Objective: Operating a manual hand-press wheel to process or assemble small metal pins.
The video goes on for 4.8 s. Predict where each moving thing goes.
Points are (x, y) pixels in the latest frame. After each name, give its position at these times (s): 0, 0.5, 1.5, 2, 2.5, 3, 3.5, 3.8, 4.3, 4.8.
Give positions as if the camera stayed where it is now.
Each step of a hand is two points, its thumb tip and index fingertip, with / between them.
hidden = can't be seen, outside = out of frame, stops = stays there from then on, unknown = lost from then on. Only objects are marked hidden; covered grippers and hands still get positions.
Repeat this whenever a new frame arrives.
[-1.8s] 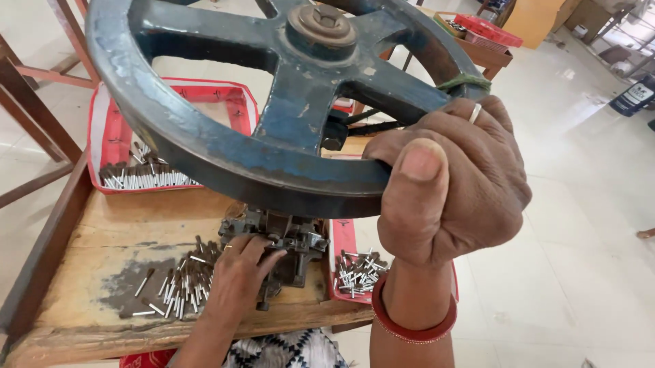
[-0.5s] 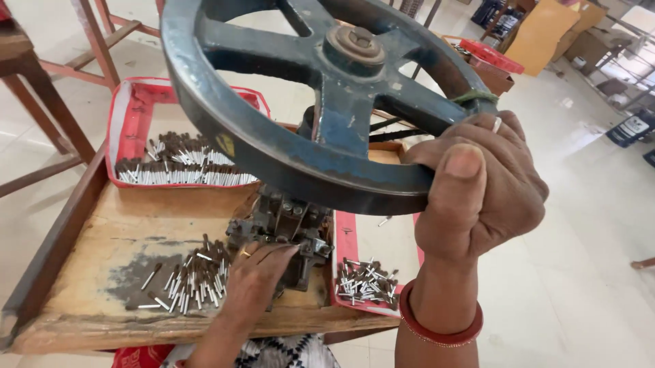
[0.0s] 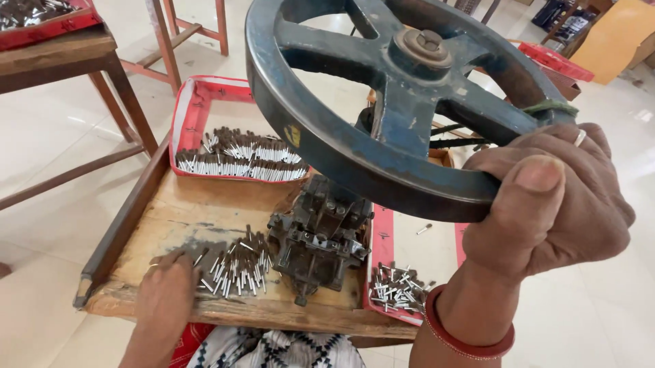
blue spoked press wheel: (423, 47) (444, 47) (438, 54) (418, 50) (421, 54) (433, 50) (451, 52) (449, 49) (451, 51) (438, 53)
left hand: (197, 271)/(188, 268) (303, 252)/(304, 242) (320, 264)/(322, 236) (350, 275)/(362, 263) (201, 269)/(200, 267) (229, 249)/(222, 242) (329, 244)/(321, 240) (326, 278)/(319, 235) (323, 277)/(322, 240) (323, 258)/(320, 235)
right hand: (546, 158)/(479, 168) (554, 153)/(480, 172) (344, 95)/(365, 166) (541, 165)/(476, 174) (531, 166)/(470, 169) (550, 161)/(485, 167) (546, 153)/(480, 160) (548, 151)/(477, 158) (569, 157)/(490, 169) (485, 161)/(437, 171)

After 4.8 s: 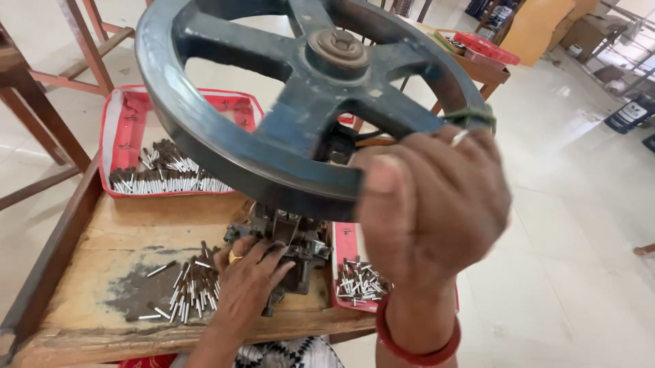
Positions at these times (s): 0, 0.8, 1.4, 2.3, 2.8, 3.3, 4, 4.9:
blue spoked press wheel: (338, 47) (332, 46) (348, 44) (330, 51) (332, 46) (317, 50) (345, 48) (340, 53)
left hand: (286, 266)/(280, 243) (161, 278)/(158, 274) (283, 255)/(278, 246) (279, 268)/(280, 241) (322, 282)/(326, 258) (138, 326)/(146, 298) (282, 256)/(276, 243) (292, 269)/(291, 238)
right hand: (398, 160)/(363, 172) (454, 162)/(404, 167) (468, 149)/(408, 162) (221, 107)/(264, 168) (476, 161)/(418, 168) (488, 158)/(418, 167) (468, 154)/(409, 164) (257, 134)/(293, 168)

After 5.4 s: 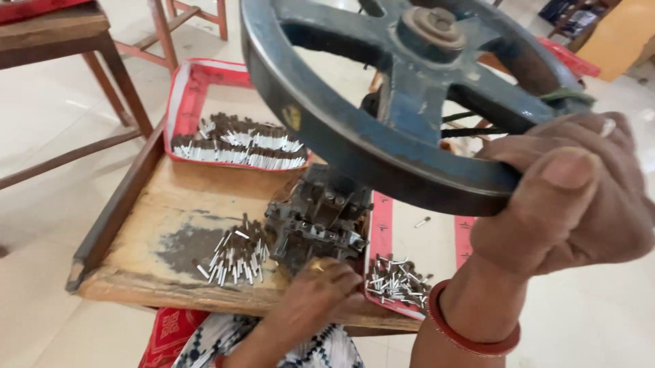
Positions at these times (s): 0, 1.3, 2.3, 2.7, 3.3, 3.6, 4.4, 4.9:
blue spoked press wheel: (433, 28) (448, 33) (478, 19) (480, 18) (485, 12) (461, 20) (415, 4) (460, 9)
small silver pin with dark tip: hidden (330, 260) (313, 227) hidden hidden hidden hidden hidden
left hand: (346, 290)/(351, 270) (318, 259)/(323, 246) (303, 234)/(303, 222) (331, 237)/(319, 218) (330, 264)/(327, 225) (328, 254)/(326, 226) (213, 247)/(210, 246) (293, 242)/(293, 229)
right hand: (577, 147)/(508, 157) (580, 137)/(502, 139) (606, 140)/(509, 144) (611, 143)/(510, 139) (592, 130)/(500, 159) (346, 89)/(371, 144) (523, 142)/(485, 152) (609, 136)/(509, 152)

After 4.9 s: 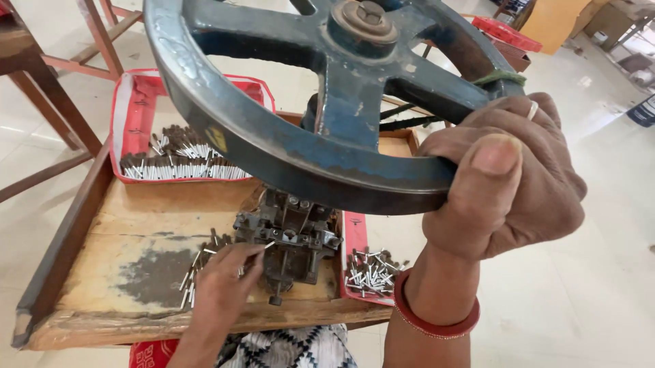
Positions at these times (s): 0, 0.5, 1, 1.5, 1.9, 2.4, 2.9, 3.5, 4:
blue spoked press wheel: (364, 22) (377, 23) (366, 27) (354, 20) (336, 25) (360, 18) (375, 19) (371, 21) (365, 16)
left hand: (257, 258)/(256, 245) (296, 267)/(286, 234) (284, 267)/(287, 235) (319, 267)/(331, 253) (173, 294)/(164, 296) (154, 272)/(148, 266) (288, 250)/(284, 241) (294, 278)/(289, 238) (286, 260)/(290, 234)
right hand: (503, 137)/(435, 155) (509, 132)/(434, 151) (245, 88)/(293, 166) (496, 145)/(428, 167) (459, 146)/(417, 148) (500, 139)/(435, 146) (511, 136)/(431, 151) (503, 135)/(426, 156) (298, 111)/(322, 146)

